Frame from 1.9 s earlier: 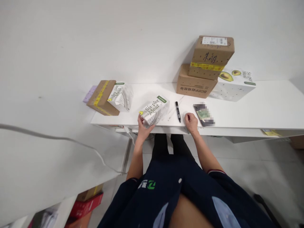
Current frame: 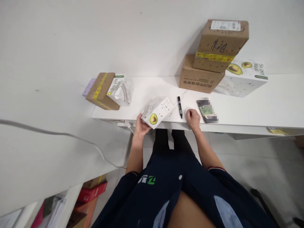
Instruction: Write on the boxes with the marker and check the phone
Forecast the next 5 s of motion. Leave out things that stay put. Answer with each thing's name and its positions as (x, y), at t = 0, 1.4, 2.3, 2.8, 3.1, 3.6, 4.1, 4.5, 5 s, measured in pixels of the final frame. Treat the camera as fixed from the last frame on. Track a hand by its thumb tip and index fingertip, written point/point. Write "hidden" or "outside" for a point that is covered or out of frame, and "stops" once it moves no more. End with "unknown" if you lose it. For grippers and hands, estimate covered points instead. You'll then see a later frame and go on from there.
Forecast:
small white avocado-print Super Meal box: (157, 112) (154, 104) (157, 103) (157, 110) (157, 111) (162, 112) stops
black marker pen: (180, 107) (180, 107) (180, 107) (180, 107) (179, 107) (188, 98) (171, 99) stops
left hand: (142, 113)/(147, 112) (155, 106)/(142, 87) (157, 113)/(152, 99) (157, 132)/(158, 122) (151, 123)/(144, 119) (156, 122)/(152, 119) (162, 111)/(163, 107) stops
right hand: (189, 112)/(187, 112) (189, 112)/(187, 112) (189, 112)/(187, 112) (186, 109)/(186, 110) (179, 111)/(182, 112) (177, 96)/(180, 98) (161, 100)/(162, 99) stops

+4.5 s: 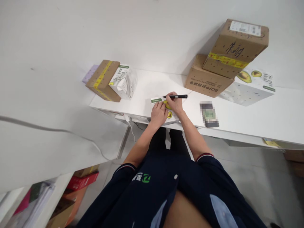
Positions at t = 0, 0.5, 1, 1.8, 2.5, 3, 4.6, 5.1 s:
black marker pen: (176, 96) (174, 97) (176, 96) (182, 106) (181, 109) (180, 113) stops
smartphone with a banknote in its case: (209, 115) (209, 115) (209, 115) (209, 115) (207, 115) (195, 111) (169, 108) (169, 108)
right hand: (167, 95)/(168, 97) (166, 95)/(167, 98) (168, 94)/(169, 97) (179, 109)/(183, 110) (202, 121)/(211, 115) (204, 114)/(190, 111) (174, 104)/(165, 106) (174, 103)/(163, 105)

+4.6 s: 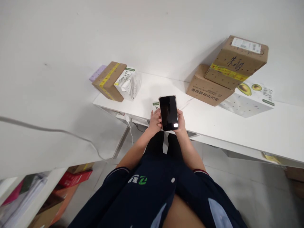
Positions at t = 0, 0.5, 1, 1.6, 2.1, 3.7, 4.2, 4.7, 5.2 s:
small white avocado-print Super Meal box: hidden hidden hidden (164, 114) (162, 111) (140, 82) stops
smartphone with a banknote in its case: (169, 113) (168, 113) (169, 113) (210, 119) (210, 124) stops
small cardboard box with yellow tape and shipping label: (236, 62) (236, 62) (236, 62) (236, 62) (236, 62) (239, 63) (181, 93) (160, 105) (160, 105)
right hand: (175, 109)/(166, 110) (175, 108)/(164, 109) (175, 108)/(163, 109) (206, 120)/(212, 117) (201, 120)/(203, 118) (247, 74)/(254, 64) (191, 115)/(190, 112) (179, 118)/(177, 118) (177, 116)/(177, 115)

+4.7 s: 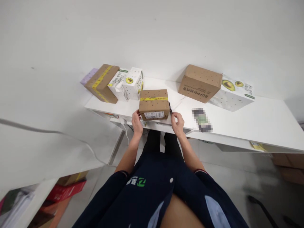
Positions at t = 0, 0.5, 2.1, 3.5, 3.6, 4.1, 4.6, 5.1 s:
black marker pen: (171, 110) (171, 111) hidden (214, 102) (205, 99) (187, 94) stops
small cardboard box with yellow tape and shipping label: (154, 104) (155, 104) (165, 109) (170, 111) stops
left hand: (134, 112)/(138, 109) (145, 108)/(140, 104) (153, 114)/(152, 105) (170, 121)/(166, 111) (171, 120)/(166, 111) (179, 118)/(173, 108) (179, 121)/(172, 108) (179, 121)/(172, 108)

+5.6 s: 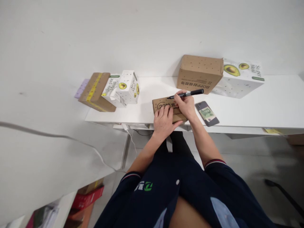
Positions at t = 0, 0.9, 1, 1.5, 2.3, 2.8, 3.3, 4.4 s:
black marker pen: (186, 94) (188, 108) (188, 108) (190, 110) stops
small cardboard box with yellow tape and shipping label: (170, 110) (170, 109) (170, 108) (169, 106) stops
left hand: (182, 121)/(173, 108) (181, 119)/(173, 106) (181, 117)/(172, 104) (180, 116)/(172, 103) (178, 113)/(170, 100) stops
right hand: (175, 94)/(176, 97) (184, 110)/(188, 111) (184, 110)/(189, 111) (203, 118)/(215, 110) (200, 116)/(210, 109) (201, 113)/(210, 107) (201, 114)/(210, 108) (204, 118)/(215, 111)

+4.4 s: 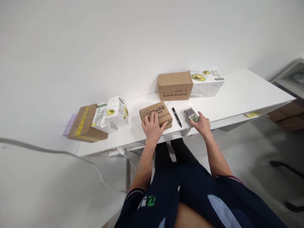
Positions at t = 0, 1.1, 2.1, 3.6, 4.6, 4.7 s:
smartphone with a banknote in its case: (192, 117) (171, 123) (172, 124) (176, 122) stops
left hand: (166, 122)/(157, 112) (159, 122)/(156, 113) (159, 122)/(157, 113) (161, 122)/(156, 113) stops
right hand: (191, 120)/(198, 112) (177, 117)/(165, 121) (177, 118)/(164, 121) (181, 116)/(168, 117) (183, 116)/(170, 118) (184, 116)/(170, 118)

